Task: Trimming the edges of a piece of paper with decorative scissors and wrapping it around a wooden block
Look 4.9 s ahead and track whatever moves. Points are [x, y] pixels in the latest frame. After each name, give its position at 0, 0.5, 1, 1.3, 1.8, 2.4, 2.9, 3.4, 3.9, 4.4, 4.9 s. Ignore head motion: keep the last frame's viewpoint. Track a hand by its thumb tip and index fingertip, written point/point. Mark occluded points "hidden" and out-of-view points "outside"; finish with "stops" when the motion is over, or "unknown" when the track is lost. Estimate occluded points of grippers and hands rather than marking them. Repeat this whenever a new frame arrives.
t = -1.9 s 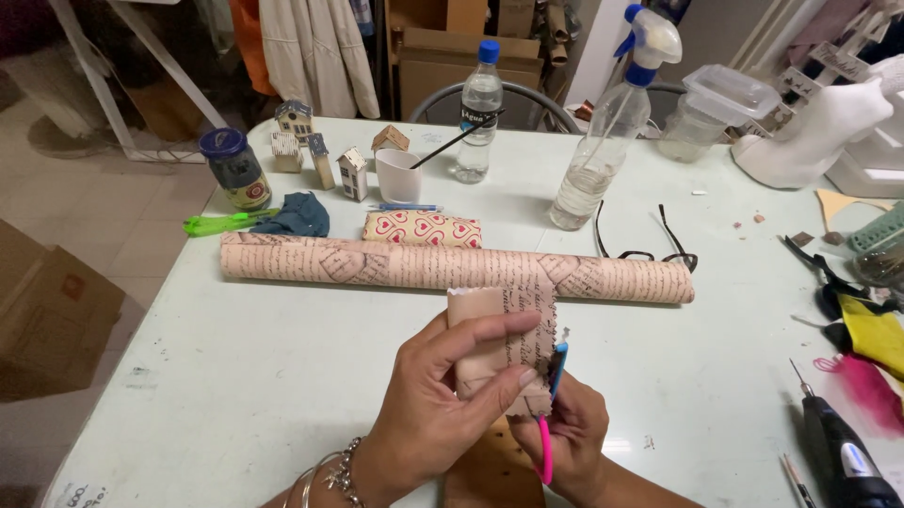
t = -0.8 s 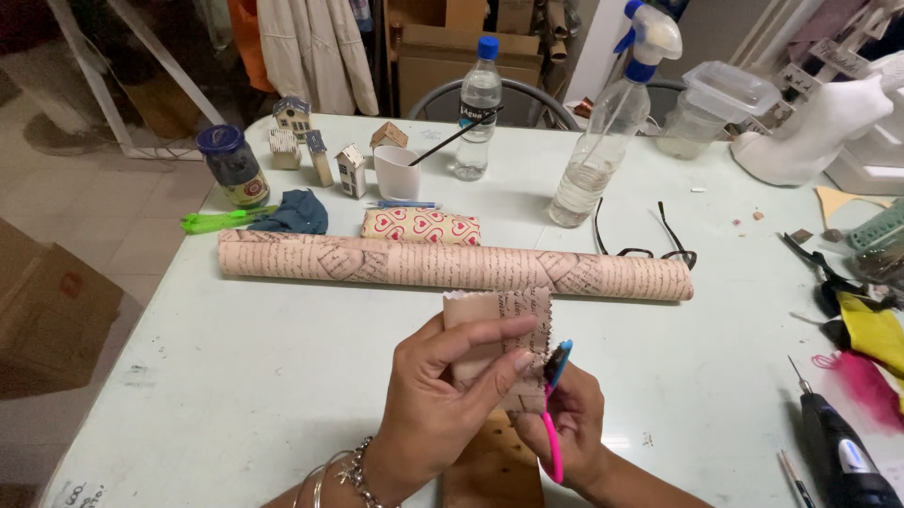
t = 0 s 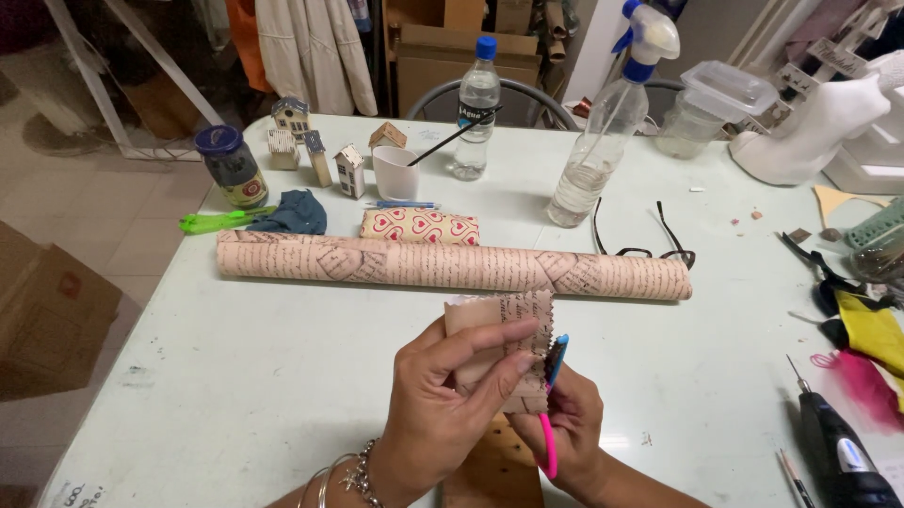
script-printed paper piece: [501, 351] [503, 355] [505, 356] [511, 361] [514, 365] [516, 369] [513, 367] [519, 369] stops
blue and pink decorative scissors: [548, 395] [547, 395] [550, 397] [557, 404] [561, 397] [562, 382] stops
left hand: [526, 357]/[530, 323] [531, 362]/[534, 329] [531, 362]/[536, 327] [538, 373]/[542, 333] [540, 373]/[542, 333] [545, 375]/[549, 338] stops
right hand: [509, 403]/[518, 400] [510, 415]/[517, 411] [512, 410]/[515, 395] [522, 413]/[519, 375] [510, 411]/[535, 405] [526, 397]/[524, 385] [526, 397]/[519, 370] [529, 394]/[530, 392] [525, 388]/[522, 382] stops

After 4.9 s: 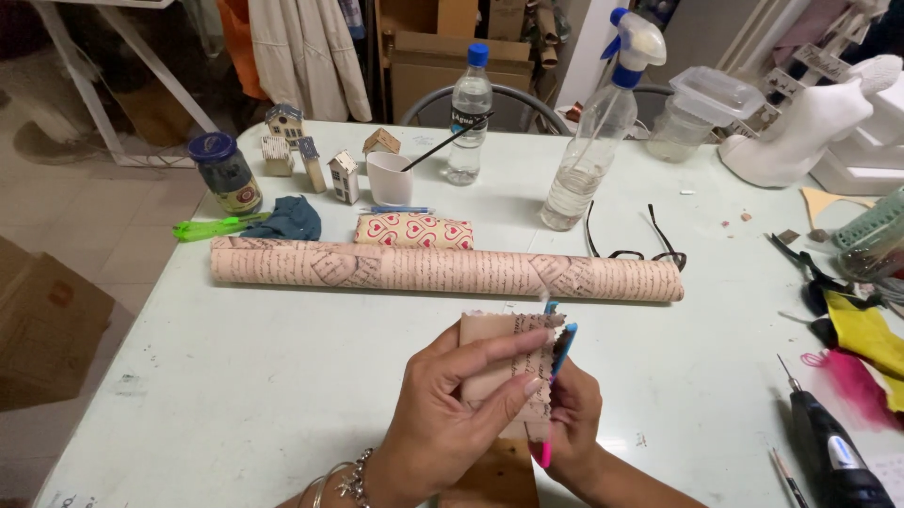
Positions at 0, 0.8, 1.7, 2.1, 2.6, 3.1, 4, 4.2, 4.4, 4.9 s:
script-printed paper piece: [510, 374] [516, 382] [520, 387] [516, 383] [521, 386] [522, 389] [512, 382] [512, 377] stops
blue and pink decorative scissors: [554, 378] [560, 373] [565, 374] [567, 369] [566, 369] [565, 372] [621, 314] [618, 337] [616, 340] [621, 333]
left hand: [533, 378]/[542, 333] [542, 391]/[552, 341] [548, 392]/[556, 346] [545, 389]/[550, 344] [551, 396]/[555, 346] [552, 394]/[552, 350] [527, 380]/[550, 352] [525, 387]/[553, 365] [526, 371]/[518, 362] [520, 362]/[492, 322]
right hand: [521, 389]/[516, 378] [523, 392]/[527, 374] [535, 382]/[529, 381] [524, 394]/[530, 350] [538, 388]/[532, 365] [538, 386]/[528, 362] [578, 345]/[570, 318] [560, 363]/[583, 347] [556, 362]/[579, 348] [578, 358]/[580, 339]

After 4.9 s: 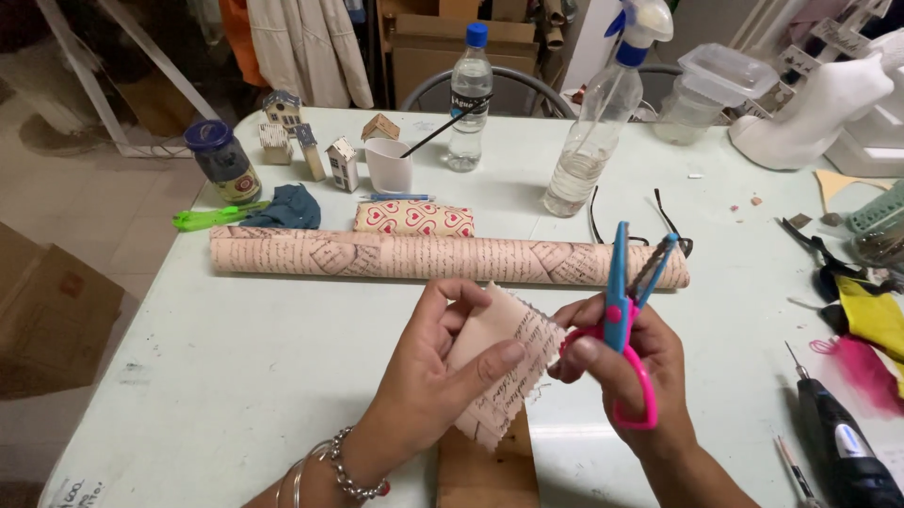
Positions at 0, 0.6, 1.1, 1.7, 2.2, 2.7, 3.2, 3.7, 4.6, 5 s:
script-printed paper piece: [501, 364] [506, 320] [543, 298] [480, 334] [455, 339] [428, 334] [417, 339] [443, 344] [420, 328] [428, 341]
blue and pink decorative scissors: [620, 320] [657, 310] [713, 306] [643, 332] [601, 323] [589, 355] [542, 374] [594, 333] [528, 397] [524, 391]
left hand: [515, 350]/[487, 309] [457, 308]/[471, 314] [493, 408]/[513, 304] [545, 371]/[549, 359] [512, 357]/[498, 317] [488, 352]/[485, 344] [485, 351]/[489, 333] [504, 351]/[495, 329] [488, 331]/[470, 315] [494, 341]/[481, 331]
right hand: [576, 346]/[578, 327] [591, 327]/[622, 310] [646, 303]/[681, 300] [580, 332]/[611, 331] [542, 365]/[569, 339] [543, 378]/[549, 352] [497, 385]/[502, 373] [540, 356]/[560, 340] [492, 413]/[495, 405] [490, 403]/[490, 396]

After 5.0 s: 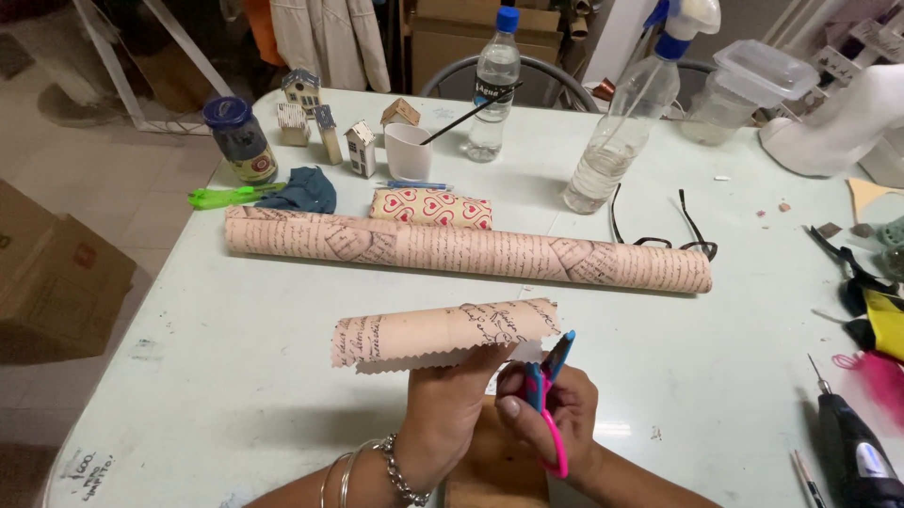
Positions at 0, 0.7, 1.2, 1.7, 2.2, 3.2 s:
script-printed paper piece: [444, 334] [452, 339] [451, 337] [416, 325] [348, 356] [362, 356]
blue and pink decorative scissors: [540, 391] [544, 374] [542, 375] [547, 349] [614, 360] [635, 379]
wooden block: [494, 460] [494, 460] [494, 460] [494, 460] [494, 460] [666, 482]
left hand: [513, 339]/[500, 329] [520, 340]/[500, 336] [522, 338]/[505, 321] [465, 351]/[449, 319] [351, 359]/[353, 353] [288, 311]/[318, 294]
right hand: [506, 403]/[506, 395] [503, 384]/[513, 391] [503, 382]/[514, 393] [526, 382]/[549, 332] [610, 392]/[609, 352] [707, 468]/[704, 430]

